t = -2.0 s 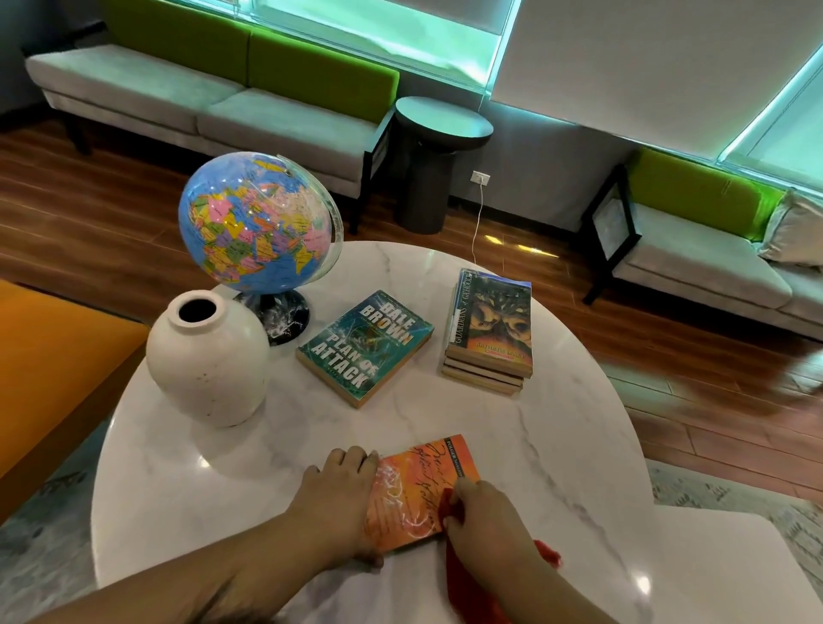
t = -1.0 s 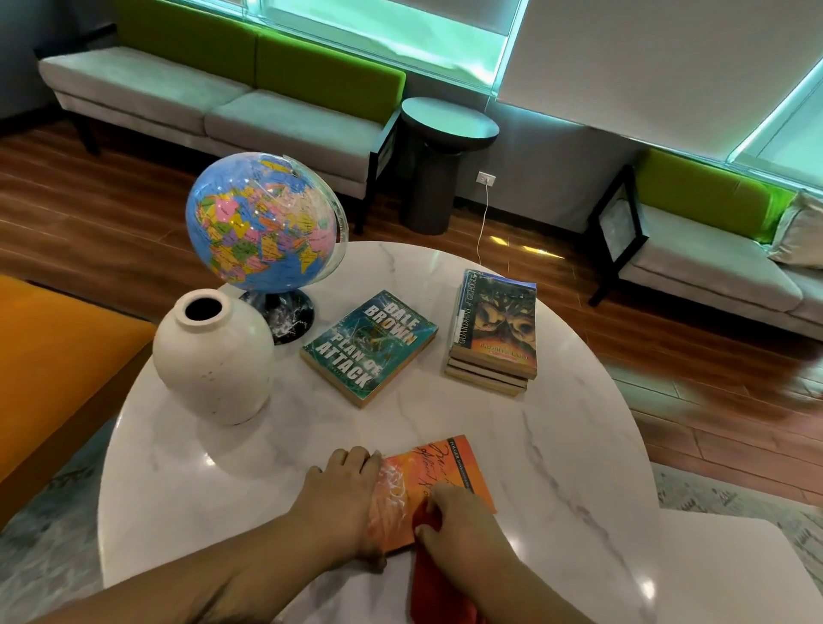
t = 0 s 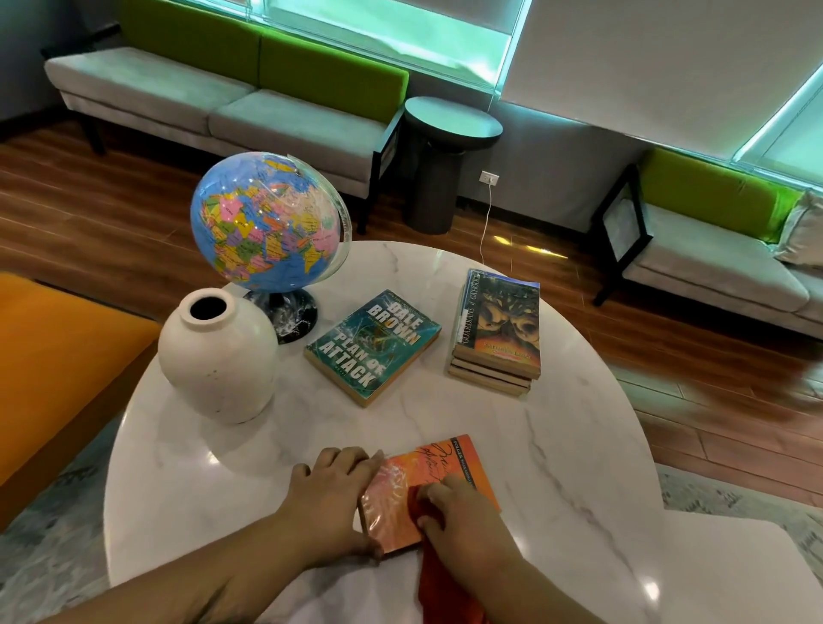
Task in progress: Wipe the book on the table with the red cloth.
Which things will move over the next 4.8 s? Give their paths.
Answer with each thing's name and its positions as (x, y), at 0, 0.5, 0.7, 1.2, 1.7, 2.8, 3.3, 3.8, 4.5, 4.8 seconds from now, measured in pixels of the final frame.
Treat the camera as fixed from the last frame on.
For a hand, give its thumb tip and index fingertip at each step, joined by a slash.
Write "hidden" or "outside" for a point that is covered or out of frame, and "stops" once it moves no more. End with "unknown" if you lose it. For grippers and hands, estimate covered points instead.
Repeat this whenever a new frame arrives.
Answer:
red cloth: (442, 589) (427, 593) (430, 590) (419, 589) (450, 565) (462, 540) (445, 553) (441, 549) (429, 568) (427, 567)
left hand: (389, 548)/(384, 442) (389, 544)/(383, 442) (386, 551)/(382, 442) (388, 548)/(382, 441) (385, 548)/(383, 442) (387, 547)/(366, 438) (387, 544)/(366, 441) (387, 545)/(366, 441) (387, 539)/(357, 440) (388, 540)/(359, 441)
right hand: (417, 503)/(412, 484) (392, 525)/(380, 507) (401, 512)/(390, 492) (386, 520)/(369, 501) (437, 471)/(426, 451) (449, 450)/(437, 435) (415, 467)/(392, 451) (415, 464)/(392, 444) (389, 478)/(362, 457) (383, 479)/(360, 452)

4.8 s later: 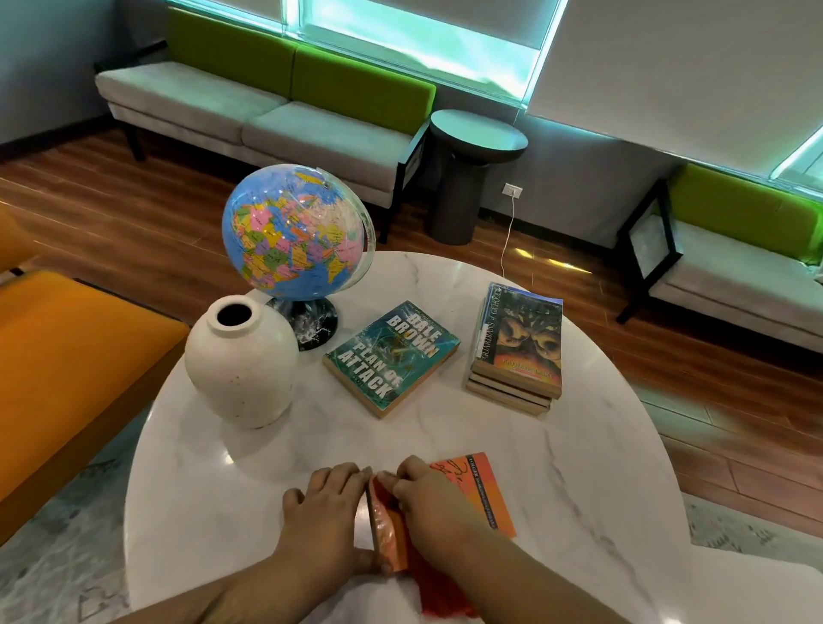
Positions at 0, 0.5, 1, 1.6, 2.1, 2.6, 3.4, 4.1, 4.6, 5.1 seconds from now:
orange paperback book: (440, 507) (435, 509) (431, 509) (439, 511) (436, 511) (430, 512) (445, 513) (434, 524) (438, 517) (442, 519)
red cloth: (438, 588) (446, 569) (464, 581) (539, 591) (483, 614) (462, 574) (435, 576) (465, 553) (482, 579) (502, 594)
left hand: (399, 557)/(373, 452) (399, 555)/(372, 453) (399, 559)/(372, 452) (395, 521)/(376, 464) (396, 519)/(377, 462) (387, 522)/(367, 464) (389, 525)/(381, 482) (400, 513)/(381, 499) (408, 512)/(388, 498) (412, 515)/(389, 496)
right hand: (397, 493)/(374, 463) (409, 489)/(386, 474) (432, 480)/(427, 479) (422, 554)/(394, 527) (443, 507)/(440, 508) (435, 482)/(425, 455) (407, 504)/(394, 495) (477, 465)/(456, 444) (473, 486)/(468, 479) (500, 502)/(493, 499)

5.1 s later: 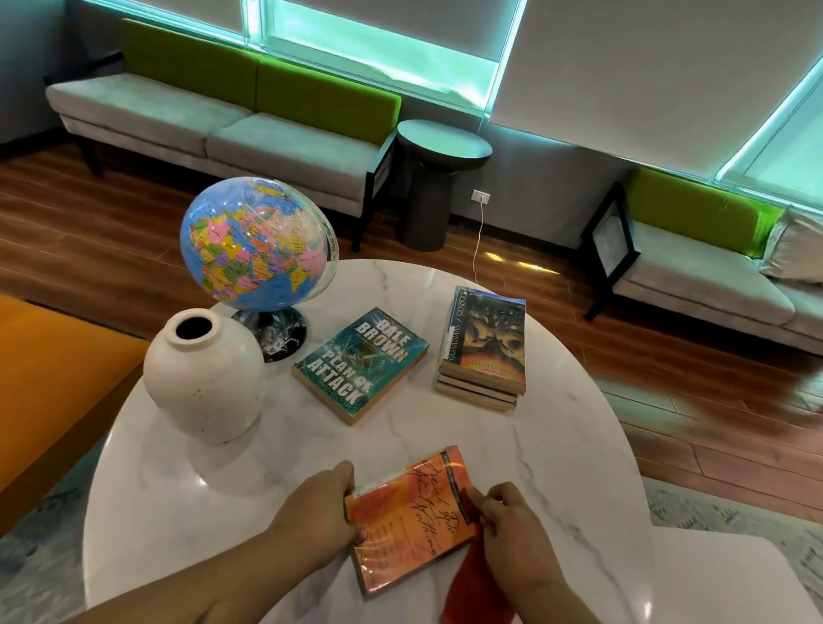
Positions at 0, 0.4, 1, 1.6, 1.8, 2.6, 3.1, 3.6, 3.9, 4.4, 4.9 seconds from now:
orange paperback book: (411, 518) (413, 511) (472, 387) (488, 327) stops
red cloth: (475, 588) (499, 580) (481, 520) (505, 446) (506, 441) (485, 478) (475, 499) (467, 567) (463, 570) (466, 551) (473, 571)
teal Dale Brown paperback book: (361, 363) (361, 363) (361, 363) (361, 363) (361, 363) (367, 363) (374, 442) (378, 492) stops
left hand: (384, 517)/(360, 501) (361, 481)/(363, 481) (422, 398)/(425, 402) (437, 376)/(463, 355) (442, 378)/(461, 349) (376, 411)/(336, 330) (366, 505)/(328, 404) (340, 563)/(326, 430) stops
right hand: (469, 498)/(464, 496) (506, 535)/(477, 529) (466, 453)/(474, 432) (508, 368)/(511, 349) (499, 367)/(496, 357) (505, 418)/(497, 411) (466, 440)/(469, 442) (446, 496)/(438, 481) (437, 490)/(426, 476) (441, 469)/(435, 475) (455, 502)/(442, 490)

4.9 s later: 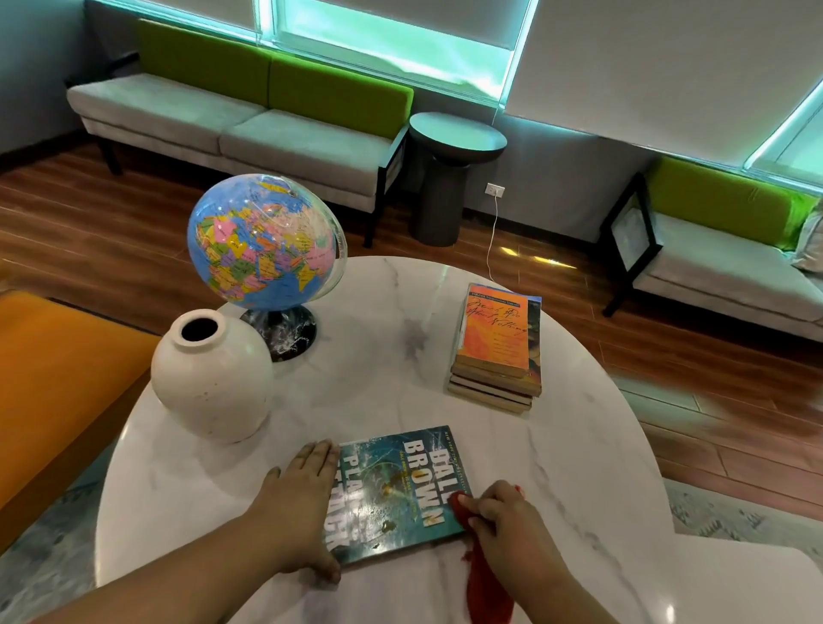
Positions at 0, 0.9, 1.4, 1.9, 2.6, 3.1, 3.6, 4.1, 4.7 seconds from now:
red cloth: (485, 579) (479, 544) (472, 521) (476, 515) (474, 537) (478, 564) (464, 578) (452, 585) (453, 560)
right hand: (466, 507)/(452, 494) (451, 458)/(448, 461) (454, 439)/(442, 426) (446, 440)/(436, 436) (448, 451)/(439, 446) (451, 486)/(436, 464) (427, 517)/(415, 486) (429, 508)/(424, 489) (440, 476)/(428, 465)

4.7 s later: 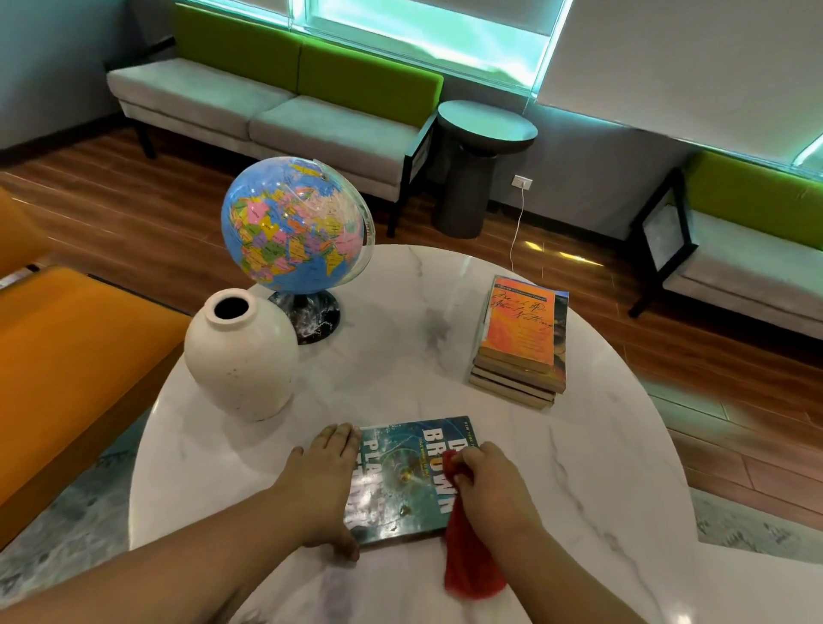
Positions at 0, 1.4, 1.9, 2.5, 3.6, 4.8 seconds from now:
red cloth: (469, 551) (471, 529) (461, 517) (471, 544) (474, 585) (464, 588)
teal Dale Brown paperback book: (409, 480) (409, 481) (407, 481) (407, 481) (428, 472) (433, 470)
left hand: (364, 550)/(358, 418) (363, 548)/(359, 418) (362, 548)/(358, 417) (362, 549)/(358, 419) (394, 542)/(358, 423) (398, 532)/(361, 423)
right hand: (459, 466)/(447, 455) (433, 451)/(418, 441) (417, 447)/(410, 436) (432, 464)/(413, 452) (443, 501)/(434, 470) (432, 496)/(419, 476)

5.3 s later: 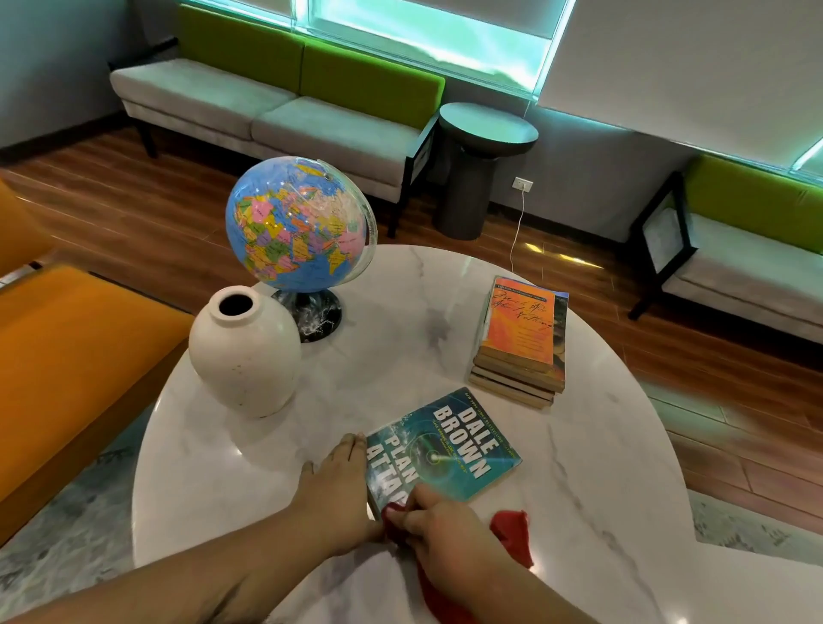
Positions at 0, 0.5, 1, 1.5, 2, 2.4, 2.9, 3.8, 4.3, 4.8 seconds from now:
red cloth: (444, 594) (456, 580) (460, 548) (452, 556) (466, 522) (456, 531) (446, 556) (436, 563) (448, 571) (456, 542)
left hand: (401, 520)/(361, 423) (394, 516)/(363, 424) (416, 506)/(363, 423) (420, 505)/(367, 424) (415, 507)/(370, 425) (413, 505)/(373, 427) (413, 503)/(369, 421) (401, 495)/(372, 440) (382, 468)/(379, 449) (382, 470)/(381, 451)
right hand: (380, 523)/(379, 509) (407, 491)/(389, 480) (436, 462)/(416, 443) (419, 464)/(407, 452) (432, 439)/(427, 437) (420, 446)/(413, 438) (398, 471)/(382, 460) (389, 483)/(371, 464) (409, 496)/(396, 486) (431, 453)/(418, 444)

